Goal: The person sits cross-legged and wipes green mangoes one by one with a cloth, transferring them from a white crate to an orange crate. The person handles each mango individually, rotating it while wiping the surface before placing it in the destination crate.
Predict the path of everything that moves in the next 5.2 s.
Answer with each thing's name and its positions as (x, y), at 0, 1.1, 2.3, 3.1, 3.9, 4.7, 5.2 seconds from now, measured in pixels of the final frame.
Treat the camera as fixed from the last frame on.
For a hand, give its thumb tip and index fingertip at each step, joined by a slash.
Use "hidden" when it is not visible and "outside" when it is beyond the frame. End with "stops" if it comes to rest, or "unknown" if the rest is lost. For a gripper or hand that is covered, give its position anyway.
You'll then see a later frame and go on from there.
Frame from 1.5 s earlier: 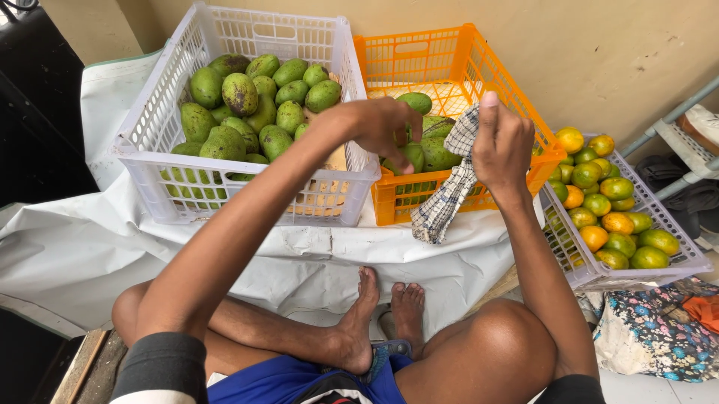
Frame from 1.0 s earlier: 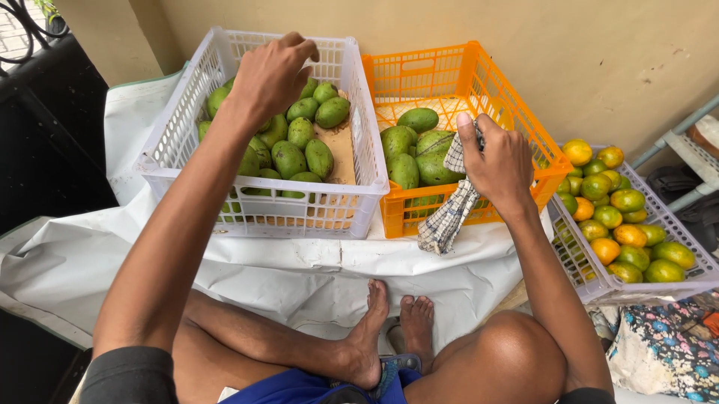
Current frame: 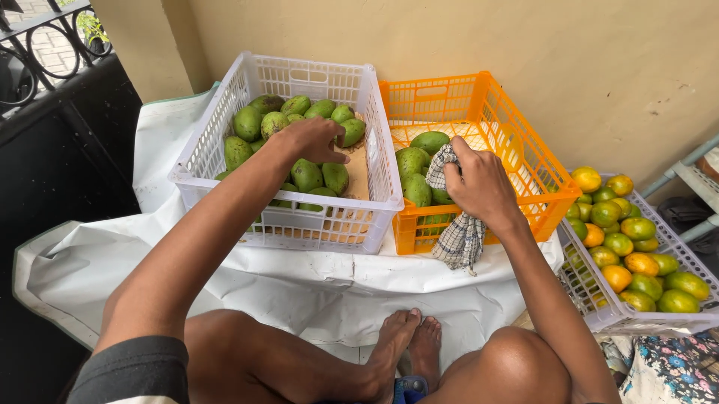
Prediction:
checkered cloth: (458, 219) (456, 223) (449, 216) (462, 195) (444, 210) (428, 137) (442, 217)
green mango with dark speckles: (306, 175) (306, 175) (304, 169) (373, 104) (409, 133) (396, 129) (419, 163)
left hand: (347, 158)/(340, 146) (322, 169)/(294, 158) (314, 184)/(305, 148) (358, 124)/(363, 84) (425, 161)/(400, 121) (409, 161)/(398, 101) (427, 193)/(427, 127)
right hand: (458, 166)/(452, 167) (447, 171)/(446, 174) (447, 170)/(448, 170) (466, 137)/(475, 134) (444, 143)/(438, 140) (396, 198)/(427, 134) (457, 156)/(453, 136)

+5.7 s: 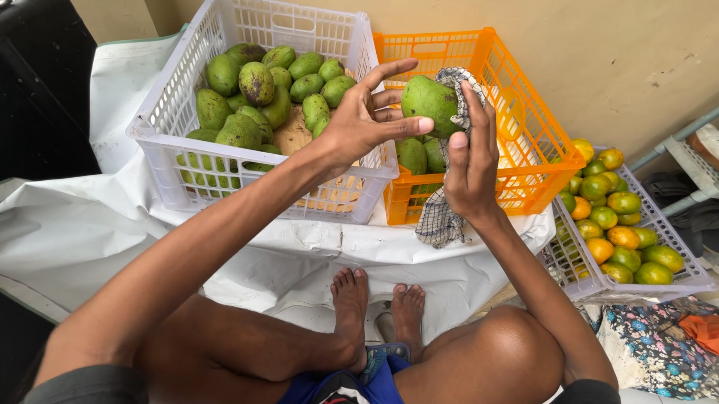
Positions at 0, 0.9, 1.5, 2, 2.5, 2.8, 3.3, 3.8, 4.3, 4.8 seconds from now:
checkered cloth: (443, 193) (440, 201) (436, 209) (436, 205) (437, 148) (442, 199) (439, 200) (440, 205) (437, 199) (433, 203)
green mango with dark speckles: (431, 105) (415, 79) (408, 87) (431, 104) (413, 113) (420, 115) (417, 128) (422, 115) (426, 107) (414, 87)
left hand: (427, 127)/(419, 63) (418, 103)/(394, 62) (412, 110)/(400, 77) (424, 133)/(431, 81) (424, 131)/(418, 73) (423, 141)/(416, 90) (418, 152)/(420, 96) (428, 139)/(414, 72) (436, 134)/(418, 77) (428, 113)/(413, 65)
right hand: (460, 136)/(466, 90) (419, 119)/(454, 83) (415, 129)/(435, 81) (431, 128)/(467, 69) (415, 147)/(441, 79) (437, 126)/(451, 84) (410, 140)/(431, 93) (435, 119)/(440, 114) (464, 114)/(431, 104) (445, 122)/(450, 82)

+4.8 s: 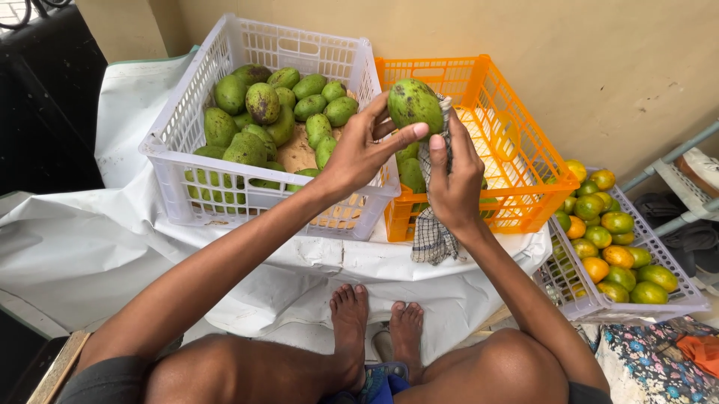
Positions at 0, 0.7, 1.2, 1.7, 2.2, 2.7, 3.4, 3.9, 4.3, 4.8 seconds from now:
checkered cloth: (433, 219) (434, 200) (443, 185) (431, 206) (426, 193) (428, 210) (457, 178) (437, 202) (424, 187) (422, 197)
green mango with dark speckles: (415, 108) (416, 123) (416, 130) (419, 141) (407, 142) (414, 129) (403, 117) (428, 157) (409, 139) (423, 141)
left hand: (428, 132)/(414, 87) (430, 141)/(419, 97) (432, 146)/(418, 102) (432, 167)/(423, 113) (428, 155)/(409, 115) (431, 140)/(415, 115) (415, 119)/(390, 105) (441, 170)/(436, 126) (426, 143)/(418, 106) (439, 155)/(431, 123)
right hand: (445, 142)/(449, 104) (455, 139)/(443, 106) (463, 129)/(477, 125) (459, 151)/(439, 134) (430, 159)/(436, 105) (443, 146)/(432, 165) (506, 152)/(523, 120) (471, 119)/(475, 105) (439, 156)/(428, 116) (463, 142)/(443, 115)

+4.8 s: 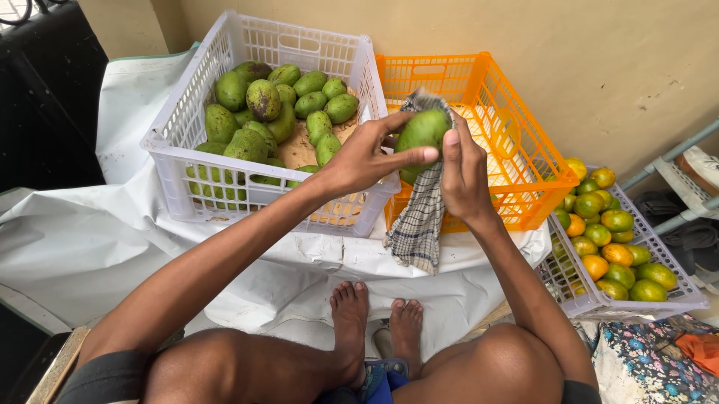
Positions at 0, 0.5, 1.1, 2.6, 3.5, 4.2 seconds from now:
checkered cloth: (421, 196) (420, 195) (417, 193) (418, 212) (412, 198) (412, 192)
green mango with dark speckles: (422, 140) (415, 155) (409, 140) (429, 150) (407, 118) (407, 103)
left hand: (439, 154)/(430, 123) (428, 168)/(424, 137) (431, 155)/(420, 124) (443, 170)/(441, 136) (412, 114)/(405, 102) (423, 131)/(395, 79)
right hand: (462, 141)/(442, 115) (434, 171)/(430, 110) (425, 191)/(430, 109) (458, 162)/(439, 130) (429, 179)/(436, 101) (422, 187)/(430, 106)

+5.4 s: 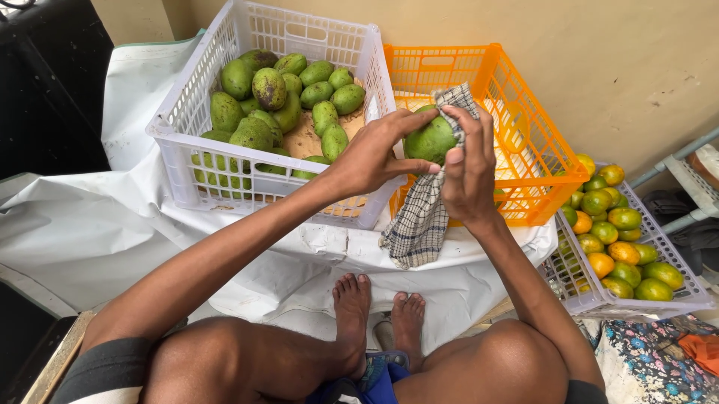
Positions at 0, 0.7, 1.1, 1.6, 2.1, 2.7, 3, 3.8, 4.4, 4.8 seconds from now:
checkered cloth: (425, 196) (420, 189) (422, 184) (430, 188) (429, 187) (440, 172) (439, 189) (434, 185) (427, 181) (435, 197)
green mango with dark speckles: (430, 136) (434, 112) (425, 104) (439, 126) (431, 129) (426, 117) (434, 135) (427, 137) (419, 108) (444, 131)
left hand: (436, 171)/(437, 109) (440, 143)/(426, 86) (437, 133)/(418, 79) (442, 155)/(433, 98) (437, 153)/(425, 97) (429, 146)/(421, 91) (434, 162)/(431, 101) (429, 156)/(421, 105) (430, 141)/(414, 76) (442, 161)/(439, 101)
right hand: (458, 153)/(451, 99) (446, 149)/(465, 83) (440, 174)/(454, 102) (471, 149)/(467, 99) (469, 149)/(456, 89) (486, 123)/(450, 79) (462, 163)/(459, 100) (459, 162)/(449, 95) (428, 181)/(433, 104) (486, 151)/(460, 113)

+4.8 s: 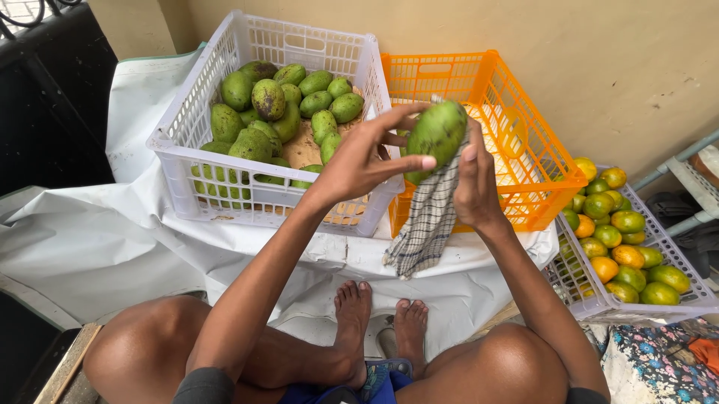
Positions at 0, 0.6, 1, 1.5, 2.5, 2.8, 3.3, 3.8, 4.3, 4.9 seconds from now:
checkered cloth: (429, 202) (429, 206) (415, 194) (424, 197) (419, 201) (422, 197) (429, 204) (421, 193) stops
green mango with dark speckles: (436, 137) (439, 146) (415, 138) (428, 121) (427, 145) (422, 114) (437, 158) (420, 144) (426, 112) (416, 109)
left hand: (434, 166)/(429, 107) (435, 177)/(438, 111) (423, 161)/(415, 100) (428, 149)/(418, 91) (432, 173)/(427, 107) (426, 146)/(411, 86) (438, 193)/(444, 125) (428, 167)/(423, 110) (428, 144)/(416, 86) (422, 134)/(403, 87)
right hand: (478, 156)/(452, 118) (467, 162)/(453, 110) (433, 179)/(438, 109) (459, 166)/(460, 102) (445, 172)/(464, 99) (429, 173)/(458, 106) (464, 162)/(466, 98) (439, 180)/(437, 107) (453, 178)/(459, 111) (439, 181)/(457, 108)

